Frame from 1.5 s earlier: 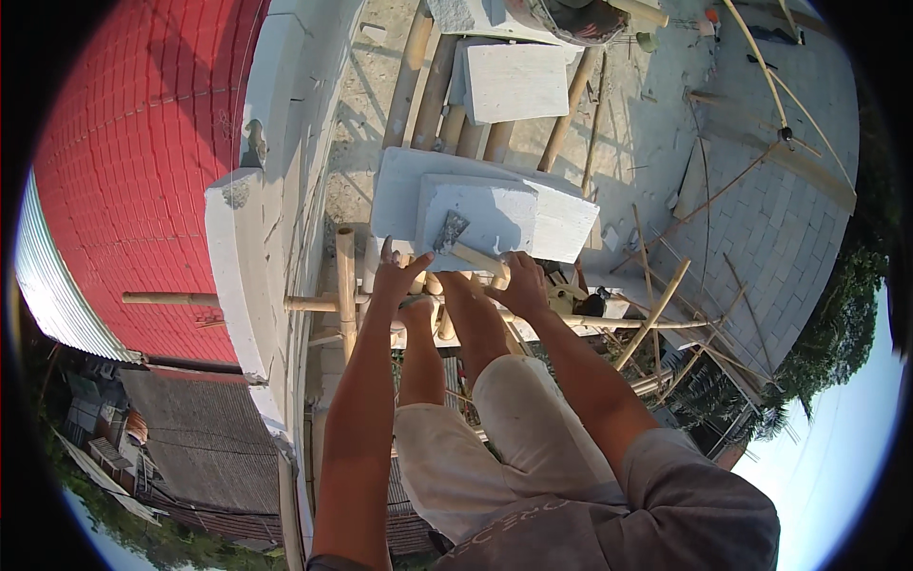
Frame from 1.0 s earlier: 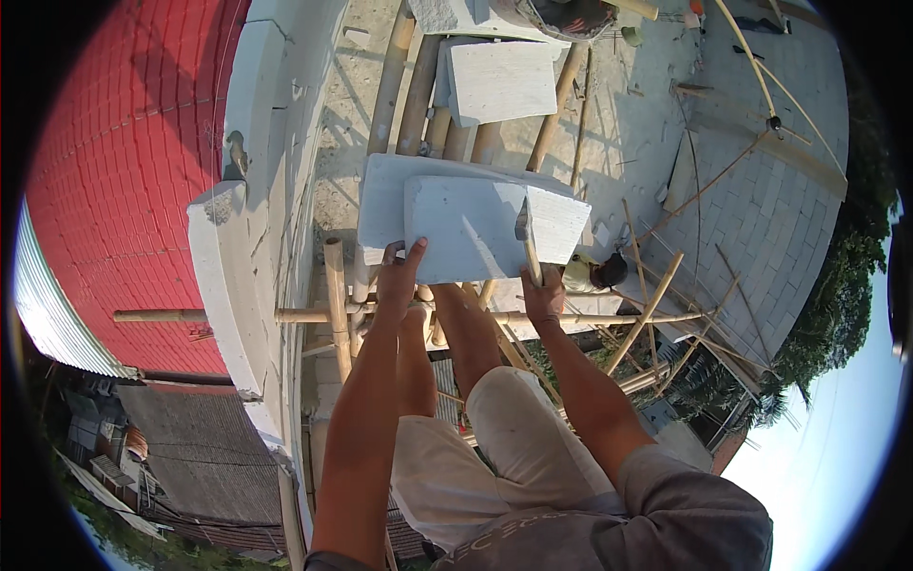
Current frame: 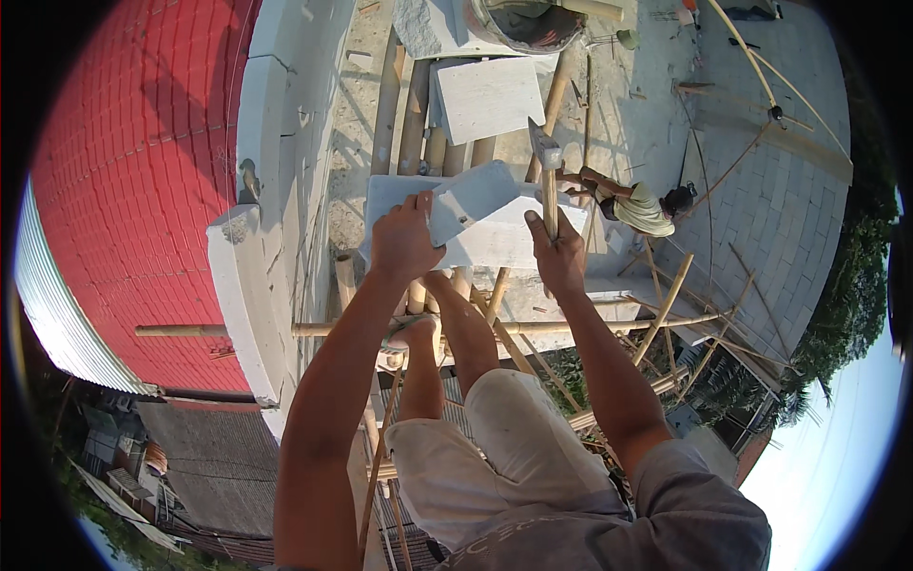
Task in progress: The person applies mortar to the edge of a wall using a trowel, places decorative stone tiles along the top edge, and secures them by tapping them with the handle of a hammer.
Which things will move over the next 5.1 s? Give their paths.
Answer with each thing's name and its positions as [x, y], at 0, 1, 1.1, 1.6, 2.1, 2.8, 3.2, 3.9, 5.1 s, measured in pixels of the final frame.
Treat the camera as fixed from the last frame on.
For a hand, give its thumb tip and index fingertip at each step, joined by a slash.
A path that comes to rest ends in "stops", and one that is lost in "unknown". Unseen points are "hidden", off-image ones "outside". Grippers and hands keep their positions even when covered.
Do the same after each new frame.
cut white concrete block: [449, 208] [420, 225] [426, 223] [435, 219] [390, 268] [397, 319] [390, 316] [258, 471] [294, 480]
wooden-handled hatchet hammer: [548, 180] [525, 221] [548, 223] [496, 223] [505, 235] [477, 230] [459, 203] [459, 203] hidden
left hand: [438, 246]/[425, 186] [413, 261]/[410, 213] [412, 262]/[407, 214] [419, 260]/[418, 209] [347, 284]/[342, 232] [365, 350]/[364, 311] [376, 369]/[371, 336] [341, 446]/[335, 422] [543, 316]/[542, 301]
right hand: [530, 211]/[536, 201] [519, 244]/[521, 256] [524, 241]/[521, 256] [503, 245]/[509, 253] [508, 258]/[515, 265] [495, 247]/[501, 237] [448, 306]/[424, 264] [276, 477]/[211, 455] [290, 471]/[276, 482]

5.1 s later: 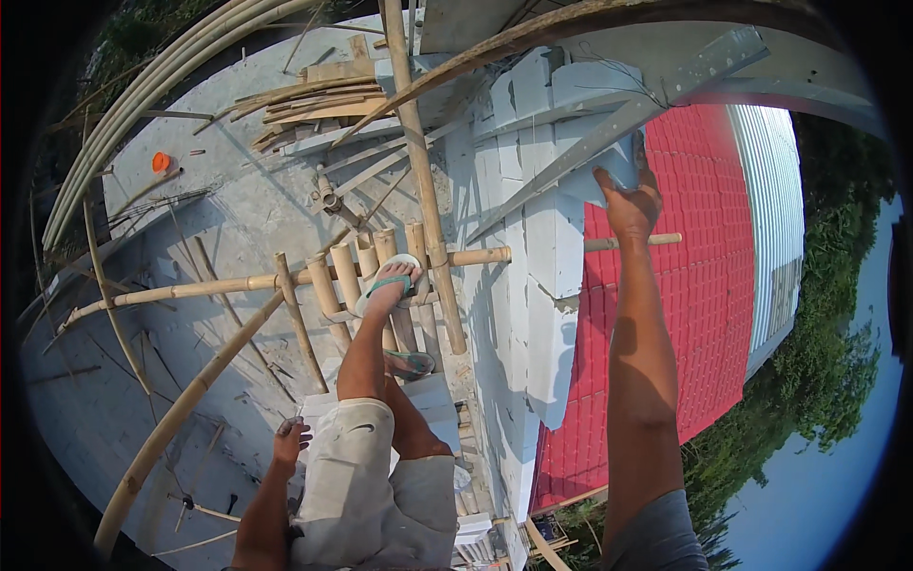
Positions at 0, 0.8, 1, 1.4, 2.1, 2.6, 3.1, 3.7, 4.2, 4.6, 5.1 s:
cut white concrete block: [599, 126] [594, 106] [590, 104] [592, 89] [592, 84] [589, 80] [589, 82] [591, 98] [602, 72] stops
left hand: [299, 420]/[303, 418] [306, 412]/[311, 412] [312, 412]/[316, 410] [311, 409]/[315, 408] [314, 405]/[317, 404] [313, 405]/[317, 403] [319, 404]/[323, 403] [296, 396]/[297, 392] [295, 363]/[298, 360] [302, 361]/[303, 357] [300, 356]/[300, 351]
right hand: [597, 171]/[632, 140] [592, 155]/[629, 130] [589, 155]/[625, 127] [595, 145]/[619, 119] [600, 133]/[615, 114] [596, 130]/[610, 115] [598, 129]/[609, 117] [560, 116]/[600, 75] [565, 125]/[604, 80] stops

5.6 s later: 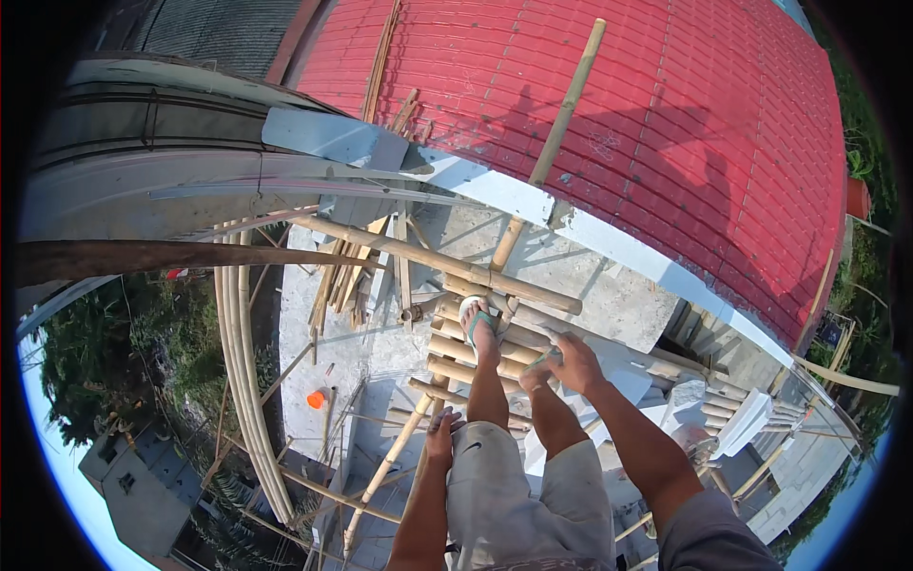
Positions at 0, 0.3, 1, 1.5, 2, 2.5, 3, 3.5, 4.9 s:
left hand: [448, 411]/[451, 406] [453, 388]/[454, 382] [515, 389]/[512, 381] unknown
right hand: [550, 357]/[551, 327] [572, 426]/[577, 413] [549, 437]/[552, 427] [575, 450]/[574, 441] [642, 433]/[640, 424] [697, 407]/[696, 397] [702, 419]/[701, 407] [653, 442]/[650, 432] [600, 473]/[596, 464]

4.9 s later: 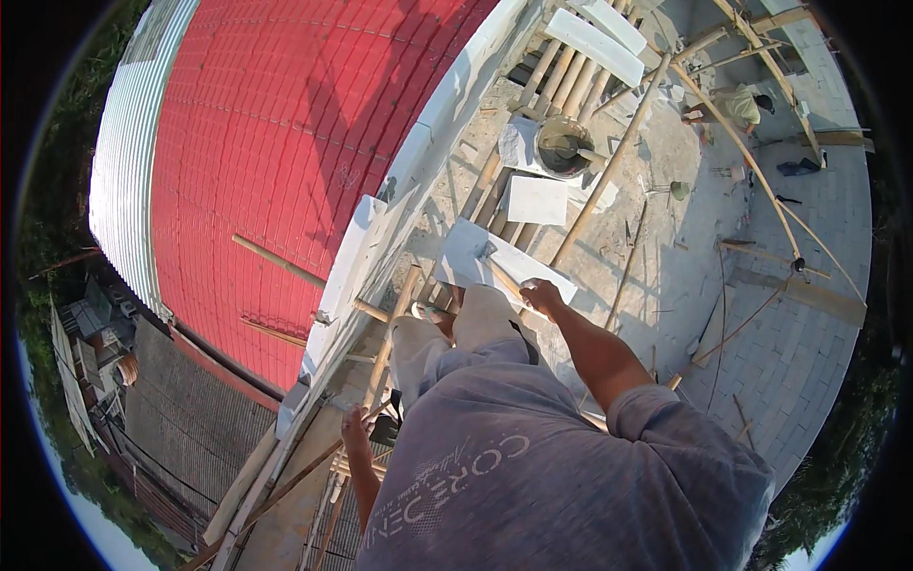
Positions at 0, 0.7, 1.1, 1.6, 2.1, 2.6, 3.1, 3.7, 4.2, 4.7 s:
left hand: [356, 406]/[358, 402] [331, 375]/[334, 373] [322, 372]/[324, 369] [326, 390]/[330, 389] [348, 369]/[352, 367] [391, 358]/[395, 361] [480, 353]/[470, 347] [492, 370]/[476, 368] [506, 265]/[501, 267] [546, 159]/[537, 162]
right hand: [520, 290]/[522, 286] [523, 303]/[525, 297] [512, 313]/[514, 308] [519, 312]/[521, 309] [554, 296]/[558, 290] [568, 248]/[573, 240] [590, 230]/[599, 219] [603, 174]/[615, 172] [572, 172]/[580, 180] [587, 178]/[598, 183]

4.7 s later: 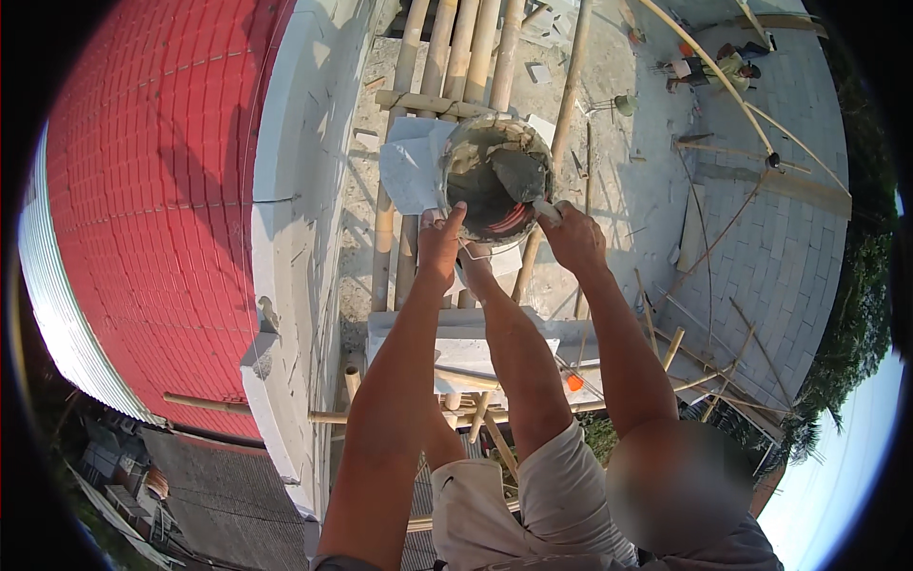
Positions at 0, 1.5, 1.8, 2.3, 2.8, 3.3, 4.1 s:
mortar bucket: [495, 178] outside outside outside outside outside outside
mortar trowel: [532, 193] [382, 522] [400, 540] [399, 533] [387, 537] [403, 545] [399, 557]
left hand: [459, 199]/[446, 198] [308, 522]/[306, 532] [309, 537]/[312, 543] [321, 552]/[322, 547] [321, 565]/[322, 558] outside outside
right hand: [539, 214]/[558, 209] [400, 510]/[414, 489] [409, 520]/[421, 496] [402, 529]/[411, 505] [393, 543]/[394, 519] [409, 543]/[410, 518] [407, 551]/[417, 528]

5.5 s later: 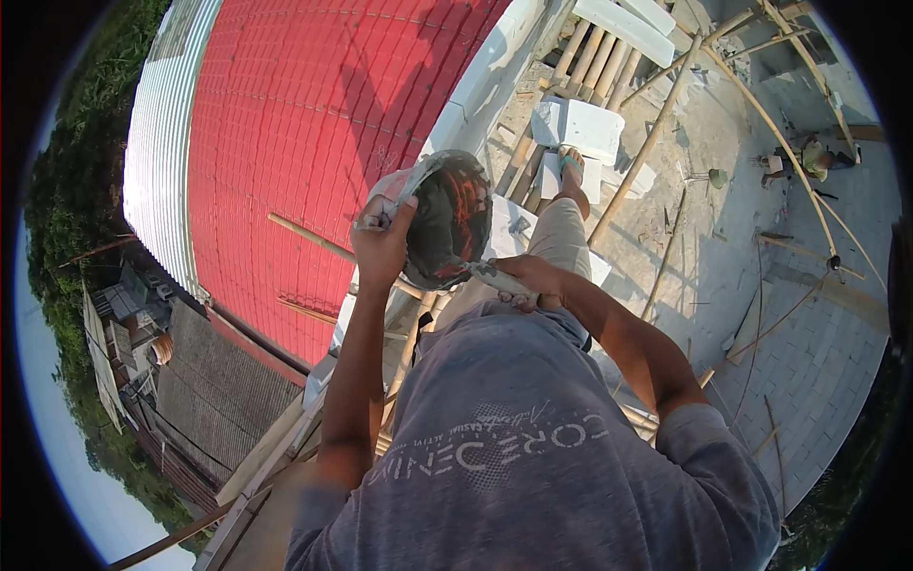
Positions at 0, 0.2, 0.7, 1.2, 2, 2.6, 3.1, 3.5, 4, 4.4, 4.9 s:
mortar bucket: [435, 218] [429, 202] [441, 233] [459, 250] [437, 242] [439, 209] [455, 243] [466, 258] [475, 256] [471, 258] [459, 216]
mortar trowel: [481, 271] [450, 253] [471, 244] [500, 256] [484, 254] [481, 218] [486, 131] [476, 75] [469, 94] [462, 104] [493, 130]
left hand: [412, 198]/[405, 219] [385, 204]/[376, 236] [416, 227]/[407, 241] [441, 246]/[435, 260] [423, 243]/[411, 263] [419, 228]/[414, 244] [440, 270]/[437, 280] [449, 282]/[448, 288] [458, 279]/[457, 288] [457, 281]/[455, 290] [446, 237]/[444, 248]
right hand: [496, 258]/[482, 273] [489, 254]/[472, 272] [485, 241]/[487, 239] [503, 254]/[512, 252] [490, 261]/[498, 252] [499, 243]/[510, 233] [487, 150]/[494, 158] [471, 81]/[476, 82] [469, 95]/[469, 100] [465, 108]/[468, 112] [512, 146]/[516, 140]

